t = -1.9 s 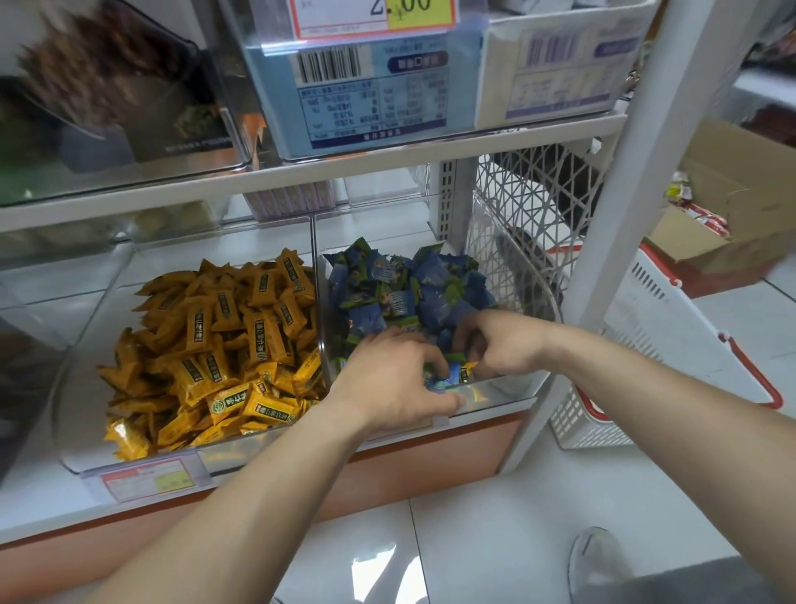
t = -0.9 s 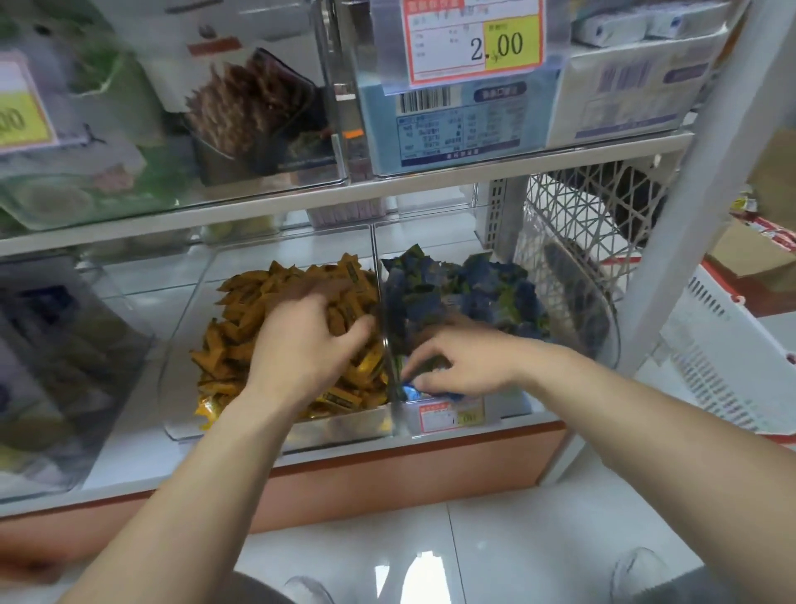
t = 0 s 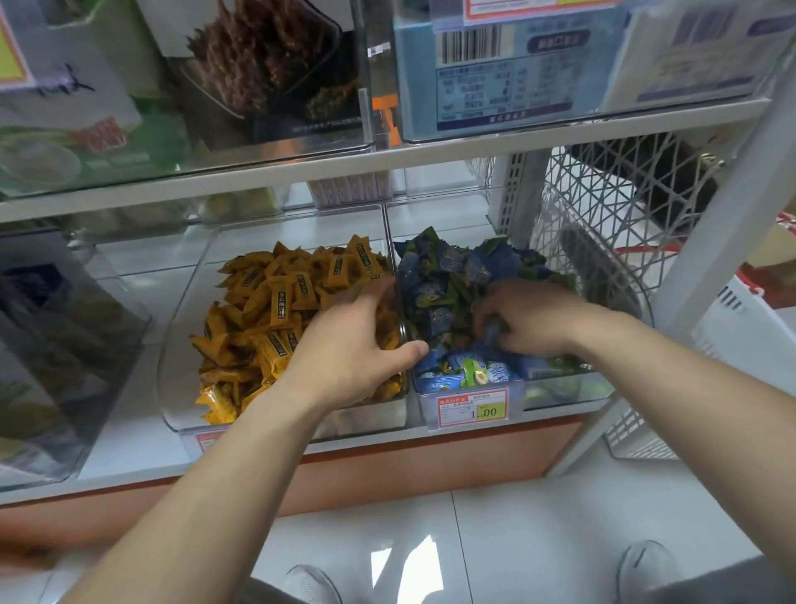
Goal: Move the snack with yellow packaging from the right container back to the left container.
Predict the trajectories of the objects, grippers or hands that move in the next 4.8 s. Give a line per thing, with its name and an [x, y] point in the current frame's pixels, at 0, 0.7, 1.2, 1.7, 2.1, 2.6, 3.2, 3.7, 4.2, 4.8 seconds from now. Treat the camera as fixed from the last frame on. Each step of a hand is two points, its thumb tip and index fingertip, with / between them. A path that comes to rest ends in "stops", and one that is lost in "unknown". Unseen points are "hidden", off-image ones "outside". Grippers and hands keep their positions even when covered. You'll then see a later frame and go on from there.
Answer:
yellow snack packet: hidden hidden [440, 295] [402, 287] [406, 278] [409, 274] [403, 284] [394, 286] [407, 275] [431, 253]
yellow snack packet: hidden hidden hidden hidden [461, 316] [439, 265] [435, 277] [426, 276] [439, 265] [462, 275]
yellow snack packet: hidden hidden hidden hidden hidden hidden hidden hidden [481, 275] [416, 277]
left hand: [428, 343]/[401, 277] [428, 340]/[401, 277] [463, 304]/[448, 269] [420, 287]/[408, 287] [426, 277]/[408, 278] [434, 263]/[427, 262] [427, 273]/[419, 282] [421, 273]/[416, 274] [432, 260]/[423, 262] [453, 268]/[424, 248]
right hand: [499, 335]/[474, 339] [489, 348]/[475, 349] [451, 283]/[449, 273] [463, 334]/[447, 327] [468, 290]/[463, 288] [476, 272]/[465, 277] [480, 367]/[465, 346] [481, 361]/[472, 348] [476, 289]/[483, 266] [476, 300]/[475, 294]

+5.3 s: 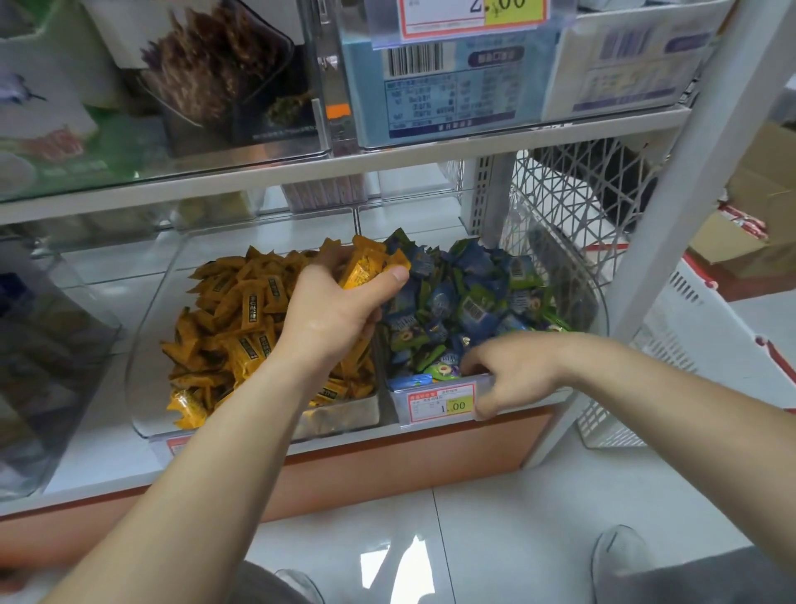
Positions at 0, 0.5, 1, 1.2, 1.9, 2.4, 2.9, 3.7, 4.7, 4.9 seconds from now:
yellow snack packet: [361, 270] [364, 279] [360, 281] [353, 283] [347, 269] [312, 254] hidden hidden hidden hidden
yellow snack packet: hidden [463, 374] [442, 369] [434, 368] [419, 284] [359, 238] hidden hidden hidden hidden
yellow snack packet: hidden hidden hidden hidden hidden hidden hidden hidden [418, 285] [397, 278]
left hand: [401, 265]/[376, 262] [402, 275]/[373, 264] [396, 278]/[367, 264] [389, 281]/[356, 264] [402, 256]/[354, 255] [350, 230]/[322, 238] [327, 284]/[287, 249] [399, 307]/[382, 261] [438, 286]/[425, 251] [415, 275]/[404, 259]
right hand: [471, 418]/[465, 388] [455, 412]/[440, 377] [436, 350]/[423, 362] [436, 360]/[424, 364] [421, 256]/[412, 256] [367, 257]/[371, 248] [402, 249]/[404, 243] [450, 369]/[446, 355] [437, 269]/[433, 268] [439, 296]/[442, 318]

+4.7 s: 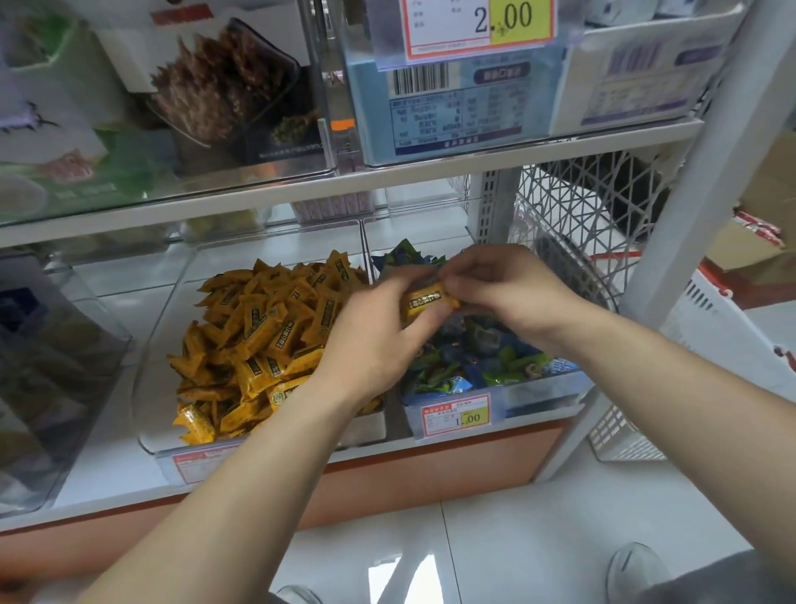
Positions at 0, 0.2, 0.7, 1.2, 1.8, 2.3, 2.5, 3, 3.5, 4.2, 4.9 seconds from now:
yellow snack packet: [425, 299] [404, 292] [388, 297] [386, 297] [389, 299] [404, 286] [408, 275] hidden hidden hidden hidden
yellow snack packet: hidden hidden hidden hidden hidden [459, 330] [440, 282] hidden hidden hidden hidden
left hand: [446, 300]/[432, 265] [423, 290]/[411, 273] [406, 294]/[398, 283] [403, 295]/[399, 284] [407, 294]/[401, 287] [420, 279]/[414, 274] [430, 272]/[420, 266] [369, 299]/[351, 256] [392, 322]/[371, 278] [401, 335]/[380, 281] [380, 298]/[374, 281]
right hand: [445, 283]/[440, 282] [446, 309]/[449, 331] [429, 397]/[441, 376] [437, 381]/[440, 352] [470, 383]/[462, 368] [463, 302]/[457, 295] [445, 264]/[442, 253] [412, 384]/[393, 337] [464, 319]/[467, 314] [427, 373]/[411, 367] [420, 286]/[411, 288]

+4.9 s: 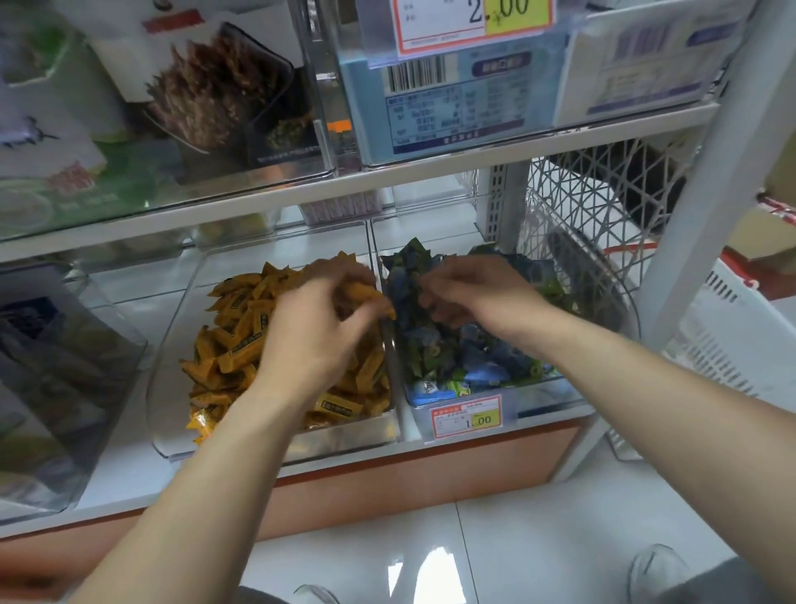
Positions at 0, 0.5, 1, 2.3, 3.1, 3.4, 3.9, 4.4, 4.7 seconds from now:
left hand: [385, 298]/[378, 282] [415, 334]/[395, 280] [407, 334]/[392, 279] [346, 296]/[335, 282] [333, 308]/[332, 292] [361, 292]/[348, 271] [316, 280]/[308, 280] [420, 326]/[392, 266] [403, 324]/[370, 274]
right hand: [426, 285]/[416, 287] [445, 374]/[426, 333] [421, 349]/[418, 339] [435, 307]/[427, 310] [428, 327]/[427, 330] [431, 294]/[431, 292] [451, 290]/[451, 288] [403, 294]/[397, 267] [409, 344]/[398, 312]

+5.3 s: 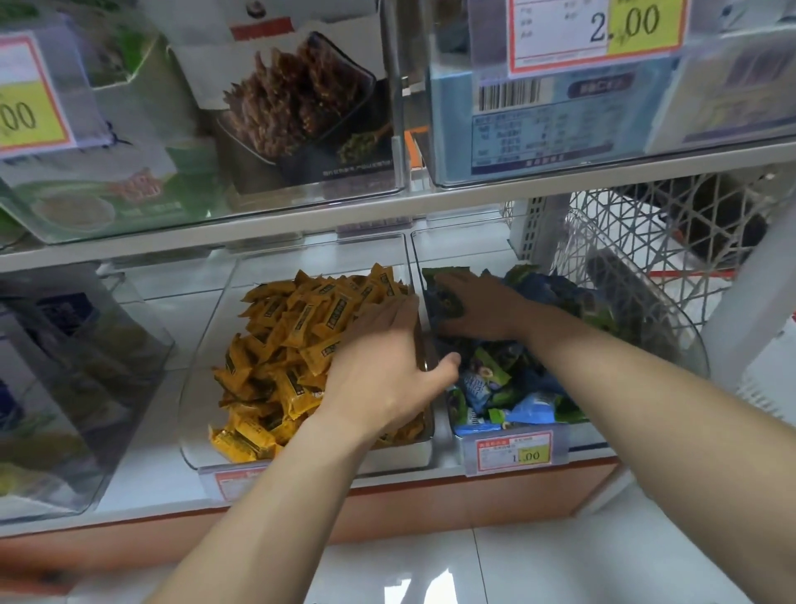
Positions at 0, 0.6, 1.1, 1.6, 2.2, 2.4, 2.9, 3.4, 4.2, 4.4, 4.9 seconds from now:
bunch of blue and green snack packets: [510, 355] [510, 355] [510, 355] [510, 355] [510, 355] [510, 355] [516, 342] [545, 332] [572, 281] [567, 299] [551, 310]
left hand: [458, 352]/[423, 307] [458, 349]/[429, 305] [456, 348]/[426, 306] [454, 353]/[421, 305] [454, 353]/[419, 292] [454, 353]/[419, 292] [454, 352]/[426, 301] [516, 281]/[462, 269] [509, 230]/[520, 262] [494, 237]/[488, 261] [534, 305]/[490, 325]
right hand: [433, 328]/[433, 274] [466, 302]/[463, 305] [426, 323]/[434, 300] [442, 350]/[434, 337] [527, 355]/[515, 330] [504, 283]/[507, 267] [456, 319]/[451, 294] [523, 312]/[550, 289] [554, 237]/[536, 248] [560, 236]/[538, 242] [542, 306]/[552, 324]

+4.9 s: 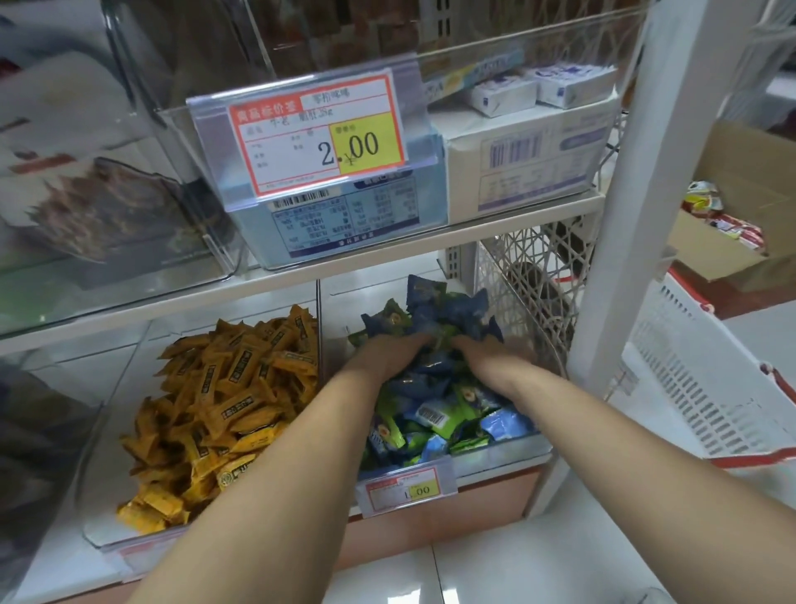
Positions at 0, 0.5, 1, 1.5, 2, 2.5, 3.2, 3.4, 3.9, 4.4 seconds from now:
bunch of blue and green snack packets: [432, 349] [427, 335] [431, 361] [437, 351] [439, 350] [422, 369] stops
left hand: [441, 333]/[412, 352] [387, 267]/[418, 295] [431, 365]/[424, 370] [425, 378]/[428, 374] [449, 377]/[440, 363] [430, 332]/[433, 326] [307, 345]/[300, 321] [357, 384]/[349, 346] [344, 400]/[332, 353] [347, 400]/[330, 354]
right hand: [449, 333]/[468, 345] [452, 280]/[431, 296] [431, 364]/[421, 365] [442, 364]/[457, 365] [466, 372]/[457, 358] [464, 325]/[461, 301] [425, 374]/[424, 352] [400, 423]/[381, 396] [416, 392]/[400, 361] [436, 326]/[431, 283]

